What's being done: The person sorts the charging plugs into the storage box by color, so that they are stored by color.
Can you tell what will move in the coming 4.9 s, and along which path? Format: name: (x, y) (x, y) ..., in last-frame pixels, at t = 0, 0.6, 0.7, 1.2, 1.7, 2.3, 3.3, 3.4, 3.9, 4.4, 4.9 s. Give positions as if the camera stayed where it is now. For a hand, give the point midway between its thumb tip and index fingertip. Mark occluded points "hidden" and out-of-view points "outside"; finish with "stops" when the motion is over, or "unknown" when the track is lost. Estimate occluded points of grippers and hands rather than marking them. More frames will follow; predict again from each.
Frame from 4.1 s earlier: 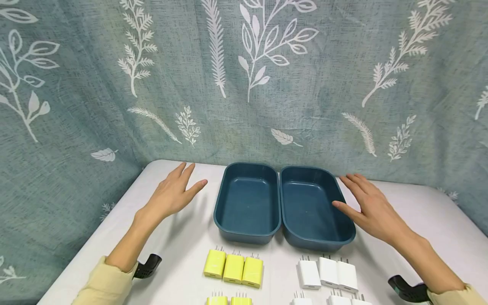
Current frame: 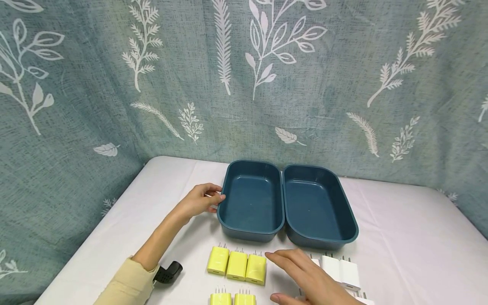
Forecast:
yellow charging plug: (256, 269) (256, 269) (256, 269) (256, 269) (256, 269) (258, 270) (262, 257) (262, 253) (268, 229) (268, 213) (263, 209)
right hand: (271, 269) (266, 269) (264, 268) (260, 266) (259, 267) (262, 266) (267, 255) (267, 251) (273, 228) (274, 211) (269, 206)

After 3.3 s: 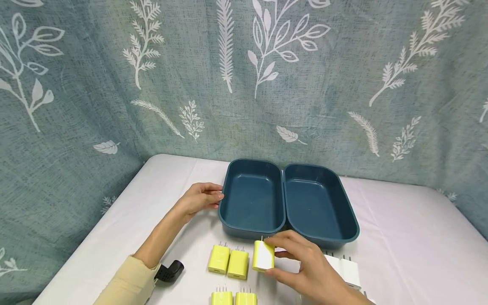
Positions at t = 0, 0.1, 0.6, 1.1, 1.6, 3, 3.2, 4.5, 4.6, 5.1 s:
yellow charging plug: (264, 256) (264, 252) (270, 228) (270, 212) (265, 208) (236, 212) stops
right hand: (269, 253) (270, 250) (275, 226) (275, 210) (270, 205) (243, 212) (242, 212) (244, 207) (245, 208) (245, 216)

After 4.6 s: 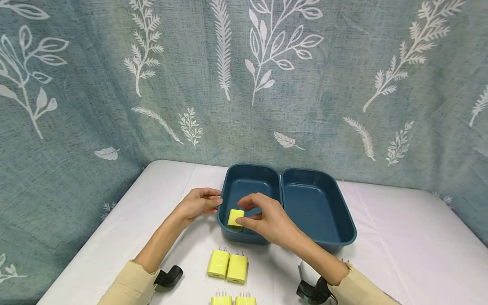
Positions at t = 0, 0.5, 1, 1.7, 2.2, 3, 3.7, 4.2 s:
right hand: (243, 211) (243, 220) (244, 234) (243, 258) (243, 263) stops

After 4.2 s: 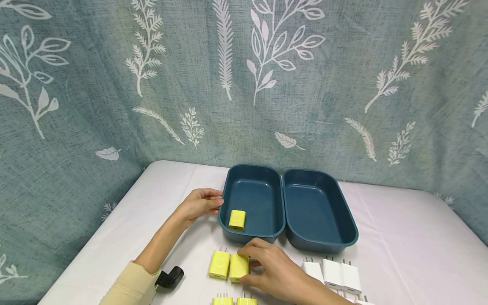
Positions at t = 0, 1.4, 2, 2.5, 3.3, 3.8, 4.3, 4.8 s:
yellow charging plug: (239, 268) (247, 249) (259, 225) (260, 216) (254, 217) (252, 219) (250, 220) (254, 224)
right hand: (243, 263) (253, 247) (265, 223) (267, 214) (260, 214) (256, 217) (254, 217) (253, 214)

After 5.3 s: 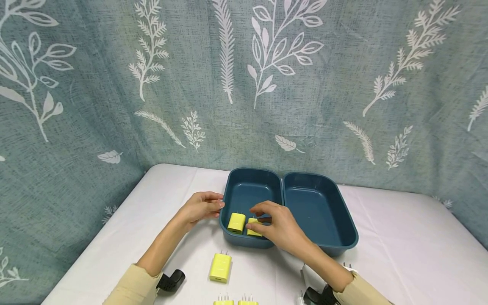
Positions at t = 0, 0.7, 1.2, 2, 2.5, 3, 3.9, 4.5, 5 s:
yellow charging plug: (248, 303) (248, 303) (248, 303) (248, 303) (248, 303) (247, 303) (252, 297) (259, 282) (270, 245)
right hand: (253, 217) (256, 228) (256, 250) (257, 291) (253, 298) (249, 304) (257, 295) (263, 276) (274, 244)

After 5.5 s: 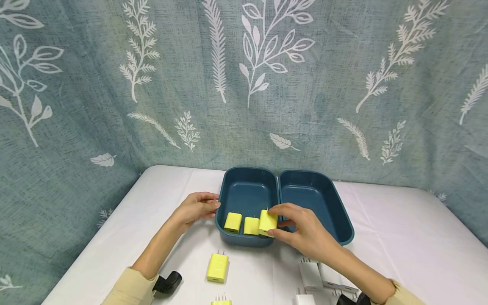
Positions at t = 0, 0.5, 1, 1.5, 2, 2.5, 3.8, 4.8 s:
right hand: (272, 221) (270, 217) (270, 219) (270, 220) (268, 219) (261, 233) (226, 303) outside

